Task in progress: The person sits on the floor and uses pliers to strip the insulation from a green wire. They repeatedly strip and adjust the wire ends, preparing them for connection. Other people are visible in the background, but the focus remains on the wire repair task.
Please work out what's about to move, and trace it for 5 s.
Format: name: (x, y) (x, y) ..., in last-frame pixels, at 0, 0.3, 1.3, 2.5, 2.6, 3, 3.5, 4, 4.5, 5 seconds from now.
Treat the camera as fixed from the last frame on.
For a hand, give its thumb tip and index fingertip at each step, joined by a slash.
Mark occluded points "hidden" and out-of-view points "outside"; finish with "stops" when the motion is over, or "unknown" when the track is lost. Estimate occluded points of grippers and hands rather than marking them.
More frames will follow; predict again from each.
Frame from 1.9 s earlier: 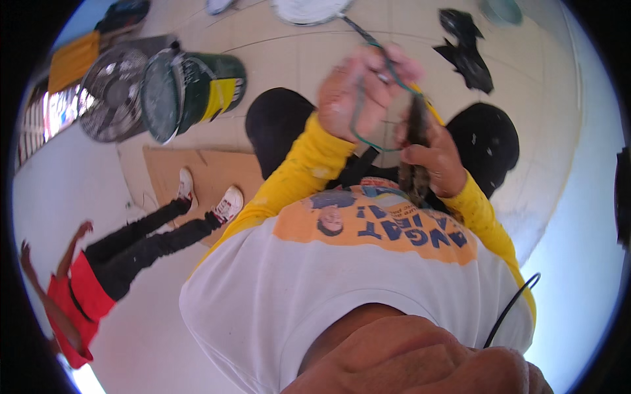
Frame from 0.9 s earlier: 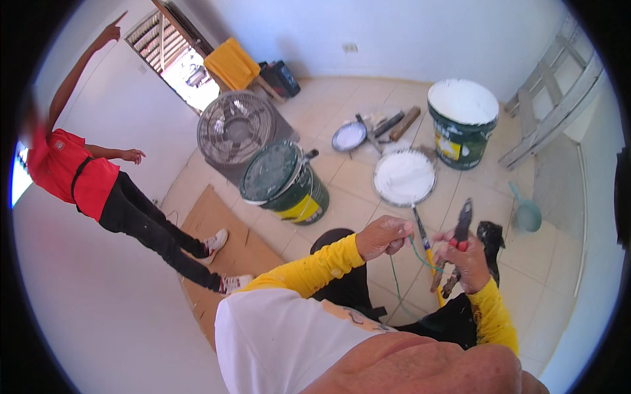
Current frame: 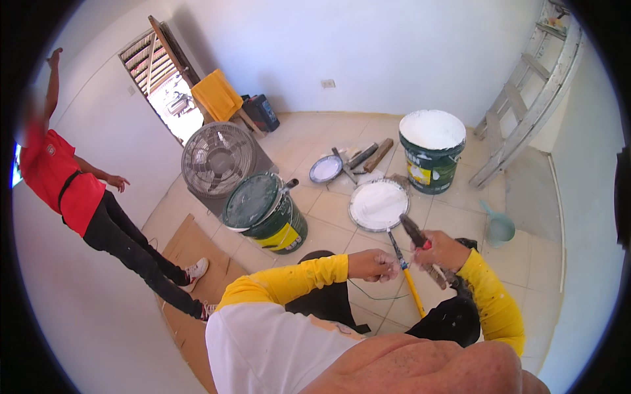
green wire: (355, 287) (350, 293) (344, 252) (356, 282) (360, 284) (362, 283) (361, 290) (348, 273) (341, 285) (356, 285)
pliers with red-collared handles: (423, 246) (438, 234) (401, 253) (408, 211) (406, 210) (413, 192) (434, 172) (430, 170) (402, 187) (435, 147)
left hand: (396, 269)/(394, 276) (384, 268)/(387, 273) (375, 214)/(375, 211) (370, 221)/(374, 227) (378, 237)/(379, 242) (382, 239)/(382, 243) (387, 240)/(388, 246) (365, 234)/(357, 235) (343, 232)/(339, 232) (355, 222)/(353, 224)
right hand: (418, 260)/(417, 250) (432, 237)/(432, 220) (406, 266)/(395, 252) (403, 217)/(401, 210) (400, 219)/(400, 213) (403, 209)/(406, 195) (432, 160)/(434, 164) (428, 158)/(432, 162) (403, 169)/(403, 173) (419, 153)/(421, 151)

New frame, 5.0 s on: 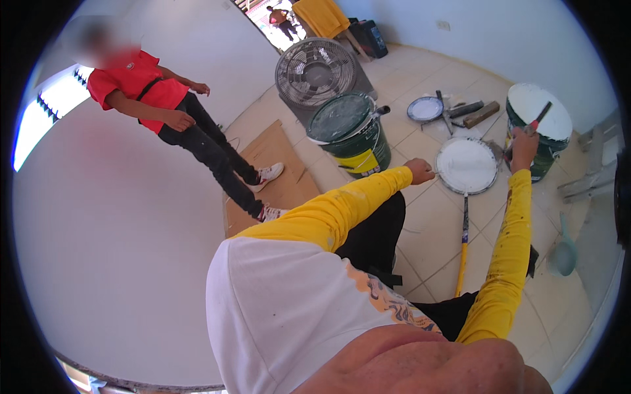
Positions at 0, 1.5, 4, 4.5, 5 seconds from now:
green wire: (408, 238) (468, 44) hidden hidden hidden
pliers with red-collared handles: (531, 128) (514, 90) (367, 160) (400, 152) (416, 153)
left hand: (430, 174)/(427, 175) outside unknown
right hand: (513, 127)/(516, 126) (505, 112)/(502, 96) (371, 176)/(374, 163) (397, 171)/(403, 159) (400, 170)/(400, 158)

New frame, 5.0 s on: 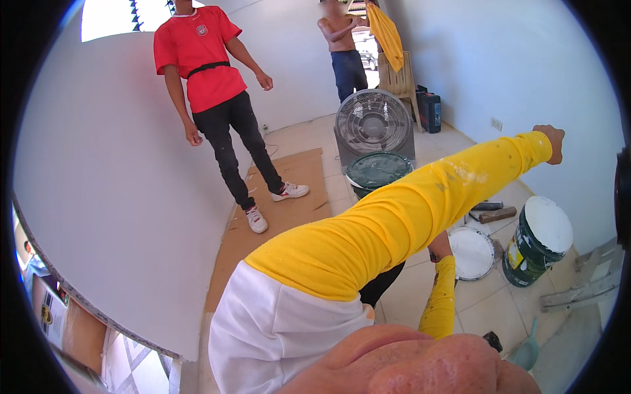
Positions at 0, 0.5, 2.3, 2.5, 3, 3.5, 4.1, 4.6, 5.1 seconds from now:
green wire: hidden hidden hidden hidden (462, 257) (466, 280) (478, 245) (449, 200) (456, 208)
pliers with red-collared handles: (444, 231) (456, 237) (551, 32) (524, 121) (460, 283) (497, 269) (486, 280) (473, 269) (479, 279)
left hand: (554, 158)/(557, 144) (532, 218)/(546, 205) (451, 297)/(451, 297) (476, 243)/(484, 243) (472, 238)/(480, 247) (463, 281)/(470, 287) (472, 245)/(475, 246) (477, 241)/(482, 237) (480, 248)/(483, 246)
right hand: (424, 239)/(428, 230) (445, 252)/(451, 249) (550, 66)/(551, 52) (510, 144)/(520, 125) (437, 288)/(452, 278) (488, 272)/(492, 266) (471, 282)/(482, 270) (455, 277)/(471, 265) (459, 282)/(475, 277)

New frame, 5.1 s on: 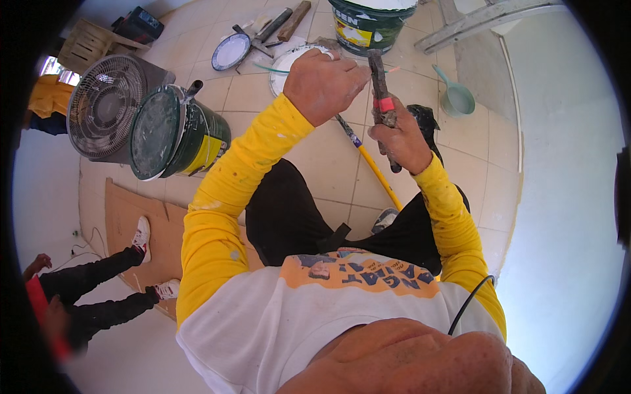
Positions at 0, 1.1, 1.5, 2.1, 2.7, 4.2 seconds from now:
green wire: (272, 70) (334, 169) (296, 53) (371, 157) (391, 156) (363, 238)
pliers with red-collared handles: (385, 104) (395, 113) (390, 132) (412, 119) (424, 193) hidden
left hand: (360, 80)/(363, 75) (377, 118)/(376, 124) (354, 109)/(351, 100) (390, 117)/(391, 111) (384, 117)/(387, 155) (375, 200)/(356, 221)
right hand: (373, 131)/(374, 105) (383, 110)/(389, 99) (388, 119)/(383, 126) (397, 128)/(398, 122) (411, 166)/(414, 178) (397, 242)/(393, 229)

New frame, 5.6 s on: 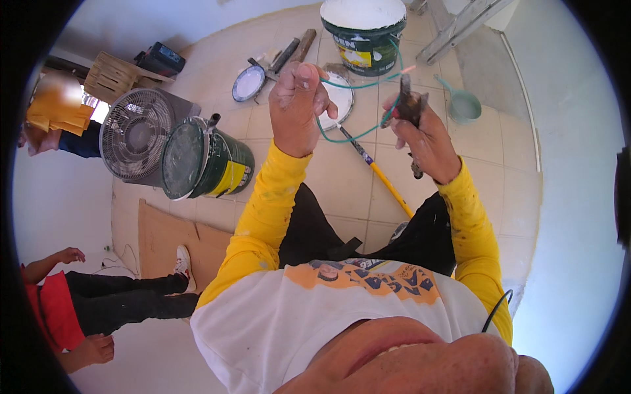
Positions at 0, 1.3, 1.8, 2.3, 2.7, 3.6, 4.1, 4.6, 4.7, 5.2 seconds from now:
green wire: (324, 137) (359, 99) (376, 79) (362, 129) (350, 171) (360, 190) (304, 213) (302, 221) (299, 221) (349, 202)
pliers with red-collared handles: (407, 108) (390, 119) (388, 115) (392, 141) (386, 136) (391, 199) (388, 215) (383, 214) (382, 222) (372, 220)
left hand: (303, 67)/(319, 79) (344, 118)/(338, 112) (370, 130)/(365, 128) (369, 152)/(372, 153) (372, 140)/(369, 140) (349, 192)/(347, 209) (321, 164)/(359, 162) (335, 175)/(351, 173) (335, 181)/(350, 178) (348, 219)/(339, 199)
right hand: (395, 125)/(389, 111) (376, 123)/(382, 115) (379, 132)/(382, 117) (384, 134)/(382, 124) (373, 148)/(380, 139) (382, 185)/(384, 176) (380, 188)/(389, 188) (368, 221)/(378, 212) (366, 232)/(376, 221) (358, 232)/(368, 226)

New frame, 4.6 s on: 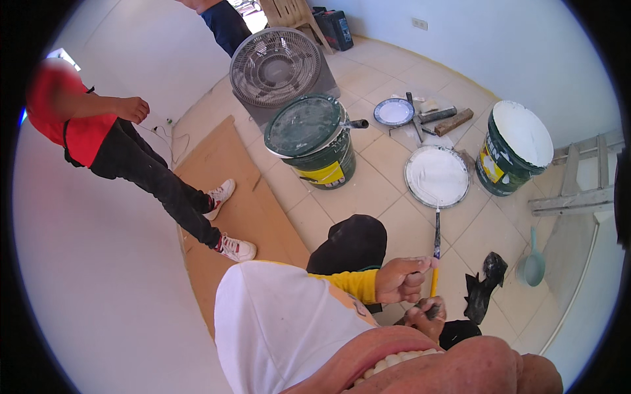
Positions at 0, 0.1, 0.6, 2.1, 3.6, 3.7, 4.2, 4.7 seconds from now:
green wire: (369, 268) (366, 265) (413, 284) (397, 307) (421, 186) (422, 185) (386, 250) (400, 273)
pliers with red-collared handles: (428, 312) (421, 317) (416, 309) (408, 322) (440, 290) (440, 290) (448, 277) (467, 266)
left hand: (424, 258)/(435, 266) (420, 262)/(430, 268) (405, 297)/(408, 276) (392, 298)/(375, 298) (444, 243)/(451, 239) (446, 243)/(452, 239) (445, 250)/(446, 243) (466, 243)/(467, 239)
right hand: (413, 309)/(425, 308) (404, 314)/(417, 313) (399, 310)/(409, 311) (391, 326)/(397, 314) (412, 319)/(421, 291) (412, 316)/(422, 288) (423, 293)/(434, 278) (451, 273)/(460, 263)

